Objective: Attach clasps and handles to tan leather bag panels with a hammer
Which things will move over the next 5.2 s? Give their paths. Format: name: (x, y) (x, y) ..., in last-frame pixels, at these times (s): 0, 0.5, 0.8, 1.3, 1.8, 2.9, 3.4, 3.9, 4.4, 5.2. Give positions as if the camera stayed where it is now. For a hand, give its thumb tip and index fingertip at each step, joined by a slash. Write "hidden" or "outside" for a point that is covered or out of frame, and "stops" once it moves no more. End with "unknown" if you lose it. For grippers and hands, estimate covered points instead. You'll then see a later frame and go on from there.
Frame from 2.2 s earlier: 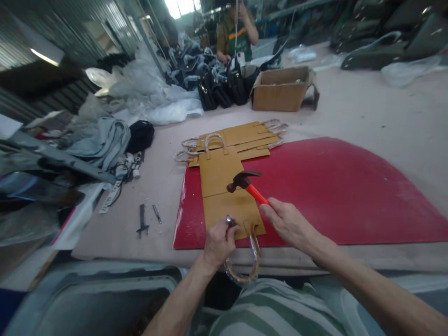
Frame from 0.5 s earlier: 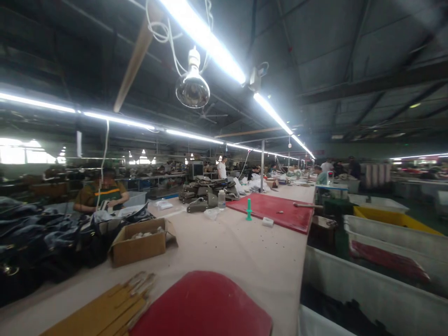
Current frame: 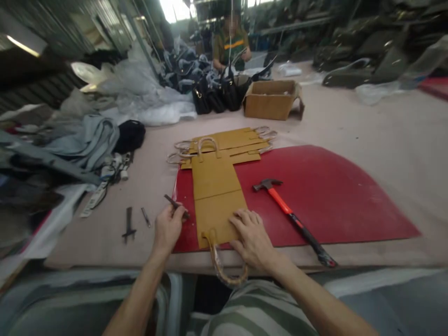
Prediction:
claw hammer with orange and black handle: (288, 213) (288, 213) (288, 213) (288, 213) (288, 213) (288, 213) (288, 213) (286, 221) (255, 247) (273, 221)
flat dark metal chisel: (176, 205) (144, 207) (150, 204) (164, 209) stops
thin round metal punch: (146, 217) (146, 216) (146, 215) (146, 214) (150, 207) (218, 217) (220, 222) (218, 225) stops
left hand: (183, 207)/(183, 207) (146, 210)/(147, 213) (154, 208)/(154, 212) (141, 211)/(140, 216) (157, 206)/(153, 204) (221, 216)/(218, 219) (222, 221)/(223, 223) (224, 225)/(228, 227) stops
right hand: (234, 240)/(230, 221) (234, 232)/(231, 216) (232, 231)/(231, 216) (232, 231)/(230, 216) (232, 238)/(229, 219) (232, 239)/(231, 220) (235, 234)/(234, 218) (281, 220)/(283, 221) (264, 236)/(273, 245) (274, 222)/(281, 230)

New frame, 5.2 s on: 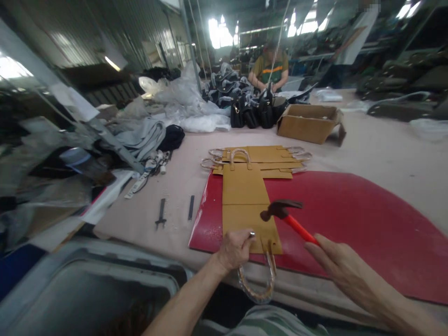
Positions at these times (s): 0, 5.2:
claw hammer with orange and black handle: (314, 243) (319, 234)
left hand: (252, 239)/(255, 241) (219, 159)/(217, 160)

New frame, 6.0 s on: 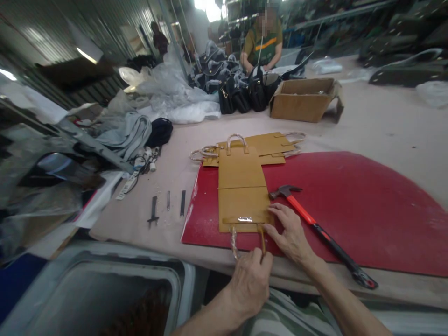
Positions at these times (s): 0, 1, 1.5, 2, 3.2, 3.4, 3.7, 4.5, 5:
two-pronged metal punch tool: (153, 211) (153, 211) (153, 211) hidden (211, 208) (209, 209) (206, 211) (209, 223) (212, 209)
left hand: (263, 267)/(269, 265) (173, 215)/(176, 214) unknown
right hand: (267, 223)/(268, 211) (243, 227)/(244, 215) (245, 233)/(242, 217) (257, 234)/(252, 219) (245, 235)/(244, 249) (233, 233)/(235, 244) (231, 229)/(232, 226) (237, 223)/(233, 242) (237, 224)/(235, 228)

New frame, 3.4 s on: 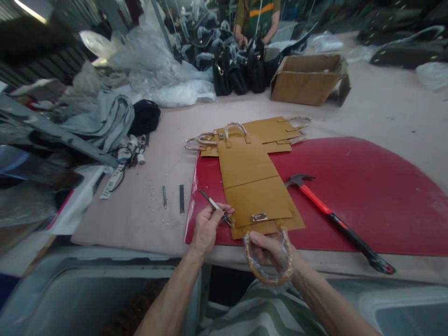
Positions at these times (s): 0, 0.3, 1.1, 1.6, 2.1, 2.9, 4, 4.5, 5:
claw hammer with orange and black handle: (329, 213) (329, 213) (329, 213) (329, 213) (329, 213) (329, 213) (329, 213) (329, 213) (328, 227)
two-pronged metal punch tool: (216, 206) (212, 209) (220, 224) (222, 208) (218, 205) (223, 206) (228, 210) (237, 218) (241, 216)
left hand: (223, 208)/(224, 206) (221, 213)/(224, 210) (231, 228)/(234, 222) (233, 215)/(235, 211) (230, 211)/(231, 208) (233, 214)/(235, 210) (235, 219)/(238, 214) (241, 225)/(245, 221) (242, 225)/(246, 224)
right hand: (248, 234)/(248, 244) (247, 231)/(243, 224) (251, 222)/(246, 241) (251, 223)/(247, 226) (251, 225)/(249, 228) (247, 227)/(246, 237) unknown

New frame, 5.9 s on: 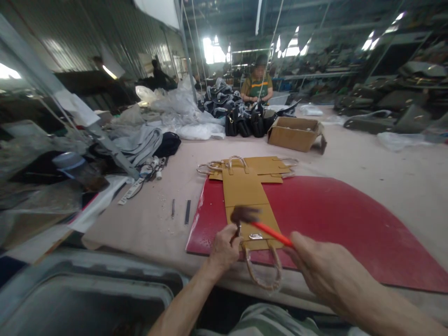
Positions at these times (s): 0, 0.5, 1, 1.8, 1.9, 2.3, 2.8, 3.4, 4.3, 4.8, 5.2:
claw hammer with orange and black handle: (290, 245) (324, 243) (319, 243) (319, 243) (319, 243) (319, 243) (319, 243) (319, 243) (319, 243) (321, 251) (344, 256)
two-pronged metal punch tool: (237, 231) (236, 230) (232, 235) (245, 209) (252, 209) (250, 209) (253, 210) (254, 214) (263, 230) (265, 230) (265, 234)
left hand: (238, 236)/(242, 236) (237, 236)/(241, 234) (236, 238)/(239, 235) (255, 217)/(253, 214) (261, 216)/(259, 215) (259, 217)/(258, 216) (262, 220)/(261, 218) (262, 224)/(262, 221) (267, 238)/(269, 234) (266, 238)/(270, 238) (266, 239)/(269, 238)
right hand: (298, 242)/(304, 251) (315, 236)/(319, 246) (279, 246)/(281, 240) (269, 233)/(265, 238) (269, 233)/(264, 239) (270, 235)/(266, 242) (269, 236)/(264, 239) (268, 242)/(263, 244) (295, 252)/(292, 253) (313, 243)/(318, 248) (352, 252)/(361, 267)

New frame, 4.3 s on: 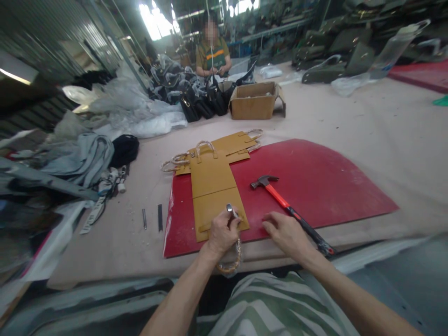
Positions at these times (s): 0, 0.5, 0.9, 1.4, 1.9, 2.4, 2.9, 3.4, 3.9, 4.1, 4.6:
claw hammer with orange and black handle: (287, 206) (286, 214) (293, 220) (301, 219) (285, 202) stops
two-pronged metal punch tool: (232, 212) (234, 212) (235, 215) (235, 212) (237, 213) (188, 196) (132, 221) (137, 225) stops
left hand: (237, 218)/(239, 214) (238, 218)/(240, 217) (238, 218)/(240, 217) (238, 219)/(241, 217) (239, 219)/(241, 218) (198, 198)/(198, 199) (142, 225)/(138, 233) (211, 227)/(211, 228) (197, 233)/(208, 235) (197, 234)/(208, 236) (199, 238)/(208, 235)
right hand: (265, 223)/(263, 223) (276, 210)/(281, 213) (292, 218)/(304, 227) (288, 221)/(299, 236) (275, 203)/(273, 200) (243, 226)/(240, 217) (243, 224)/(240, 215) (232, 220)/(230, 223) (238, 224)/(236, 231) (239, 225)/(231, 229) (240, 232)/(228, 231)

